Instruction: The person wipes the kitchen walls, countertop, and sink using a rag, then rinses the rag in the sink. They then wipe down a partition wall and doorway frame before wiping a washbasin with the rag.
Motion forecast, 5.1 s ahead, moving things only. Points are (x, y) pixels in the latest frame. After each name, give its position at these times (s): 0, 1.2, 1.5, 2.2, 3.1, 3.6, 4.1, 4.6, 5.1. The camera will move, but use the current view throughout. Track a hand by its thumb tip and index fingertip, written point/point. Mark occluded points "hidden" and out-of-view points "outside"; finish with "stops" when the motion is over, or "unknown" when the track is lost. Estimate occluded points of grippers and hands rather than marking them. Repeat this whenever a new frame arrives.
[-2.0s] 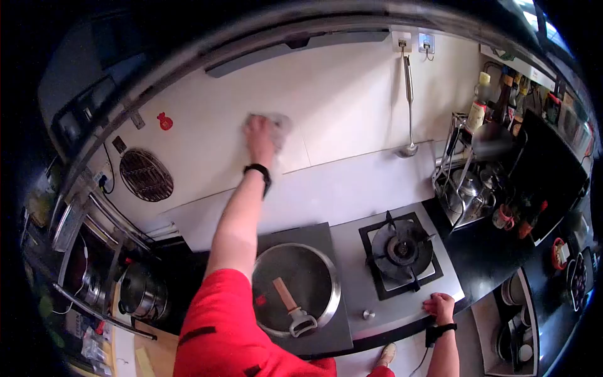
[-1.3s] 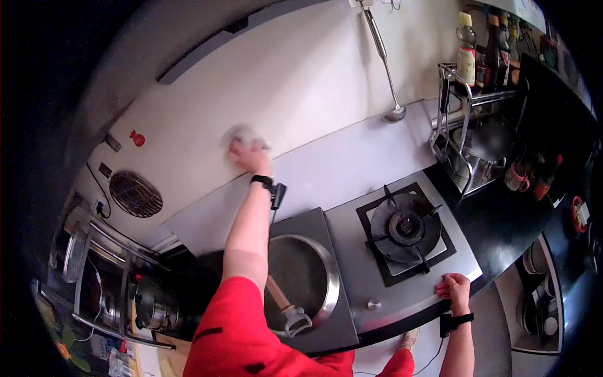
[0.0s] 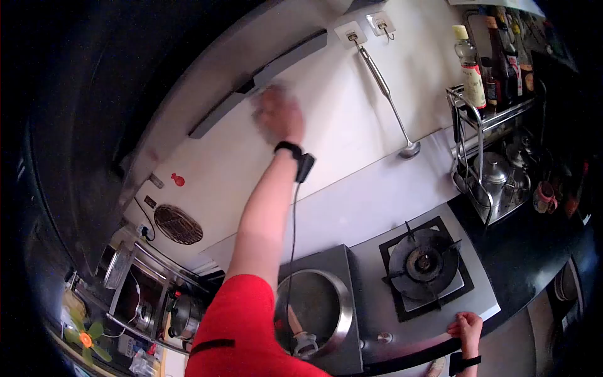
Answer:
white rag: (272, 106) (216, 152) (300, 120) (356, 157) (373, 147) (404, 85) (393, 53) (423, 114) (422, 111)
left hand: (291, 97)/(274, 86) (230, 148)/(212, 140) (307, 123)/(301, 102) (355, 160)/(370, 153) (378, 153)/(388, 147) (376, 67)/(381, 49) (407, 76)/(395, 56) (423, 112)/(424, 95) (417, 103)/(416, 89)
right hand: (461, 313)/(458, 314) (462, 313)/(458, 315) (461, 315)/(456, 317) (467, 320)/(464, 319) (516, 294)/(513, 293) stops

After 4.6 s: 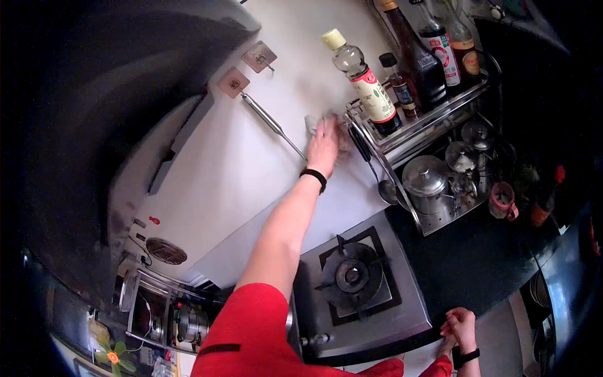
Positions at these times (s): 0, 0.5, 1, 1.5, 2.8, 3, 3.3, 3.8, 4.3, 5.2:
white rag: (330, 135) (324, 134) (318, 127) (312, 118) (327, 110) (328, 111) (328, 89) (331, 107) (339, 119) (328, 95)
left hand: (330, 132)/(329, 113) (318, 128)/(315, 112) (307, 116)/(302, 99) (301, 110)/(296, 91) (337, 120)/(344, 100) (337, 118)/(342, 100) (335, 93)/(339, 78) (337, 105)/(341, 89) (339, 110)/(344, 95) (323, 80)/(330, 68)

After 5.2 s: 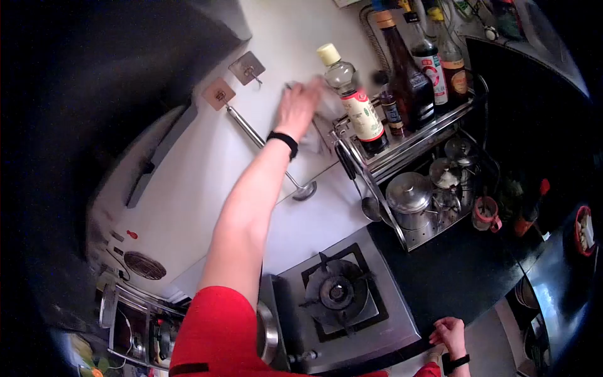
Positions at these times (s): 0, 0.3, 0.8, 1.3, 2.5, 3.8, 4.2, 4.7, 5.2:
white rag: (316, 111) (300, 29) (327, 62) (339, 42) (349, 44) (353, 46) (312, 47) (296, 25) (310, 93)
left hand: (311, 96)/(319, 83) (284, 21)/(284, 4) (323, 38)/(334, 35) (331, 40)/(347, 17) (338, 33)/(346, 14) (343, 28)/(350, 14) (302, 43)/(308, 18) (283, 5)/outside (310, 90)/(315, 65)

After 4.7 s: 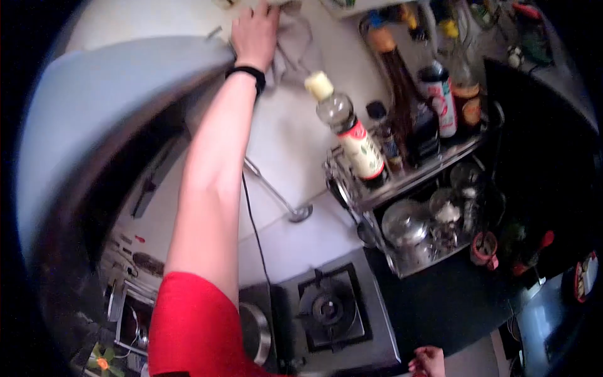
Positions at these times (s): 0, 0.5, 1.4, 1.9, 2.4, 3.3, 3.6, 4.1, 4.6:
white rag: (286, 43) (302, 123) (326, 206) (348, 238) (315, 257) (355, 255) (310, 255) (301, 269) (355, 254)
left hand: (271, 21)/(274, 7) (302, 120)/(306, 93) (346, 205)/(348, 197) (346, 241)/(353, 231) (302, 241)/(303, 238) (352, 262)/(353, 249) (297, 251)/(297, 239) (297, 263)/(292, 258) (375, 258)/(372, 246)

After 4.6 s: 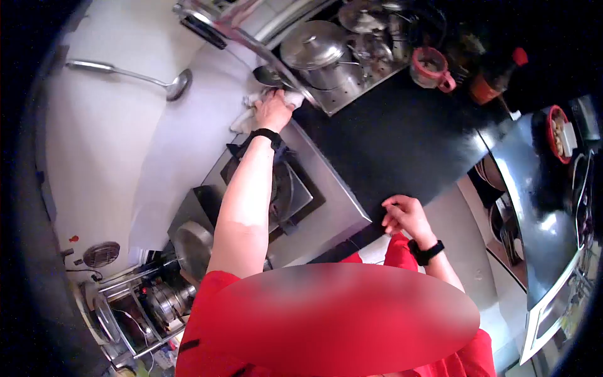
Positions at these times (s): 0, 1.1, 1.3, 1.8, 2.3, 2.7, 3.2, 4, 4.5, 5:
white rag: (264, 107) (211, 215) (285, 315) (449, 244) (356, 191) (377, 117) (489, 143) (416, 160) (290, 264) (323, 241)
left hand: (291, 104)/(282, 92) (179, 214)/(170, 180) (288, 327)/(258, 295) (274, 350)/(268, 332) (307, 337)/(305, 326) (329, 330)/(325, 318) (336, 315)/(329, 302) (300, 349)/(295, 339) (292, 365)/(288, 357) (286, 353)/(284, 342)
right hand: (390, 203)/(384, 204) (397, 250)/(389, 235) (372, 314)/(339, 275) (458, 257)/(447, 228) (355, 221)/(339, 201) (383, 148)/(372, 125) (493, 168)/(490, 145) (425, 183)/(423, 161) (293, 280)/(276, 271) (332, 256)/(324, 249)

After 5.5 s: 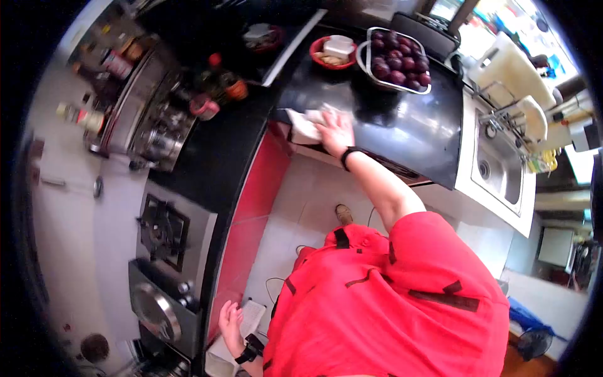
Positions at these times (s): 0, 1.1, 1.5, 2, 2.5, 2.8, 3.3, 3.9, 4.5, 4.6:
white rag: (313, 125) (399, 138) (446, 130) (436, 81) (462, 112) (457, 158) (471, 185) (515, 220) (496, 190) (486, 182)
left hand: (233, 306)/(229, 299) (280, 162)/(279, 155) (300, 144)/(297, 138) (343, 178)/(333, 174) (350, 177)/(341, 171) (353, 178)/(347, 171) (376, 172)/(372, 162) (464, 194)/(458, 186) (454, 198)/(444, 190) (447, 196)/(437, 187)
right hand: (324, 134)/(316, 123) (401, 153)/(398, 142) (448, 139)/(449, 130) (435, 90)/(436, 79) (466, 119)/(464, 115) (463, 168)/(462, 161) (477, 197)/(474, 190) (516, 228)/(518, 218) (493, 195)/(493, 188) (484, 190)/(484, 181)

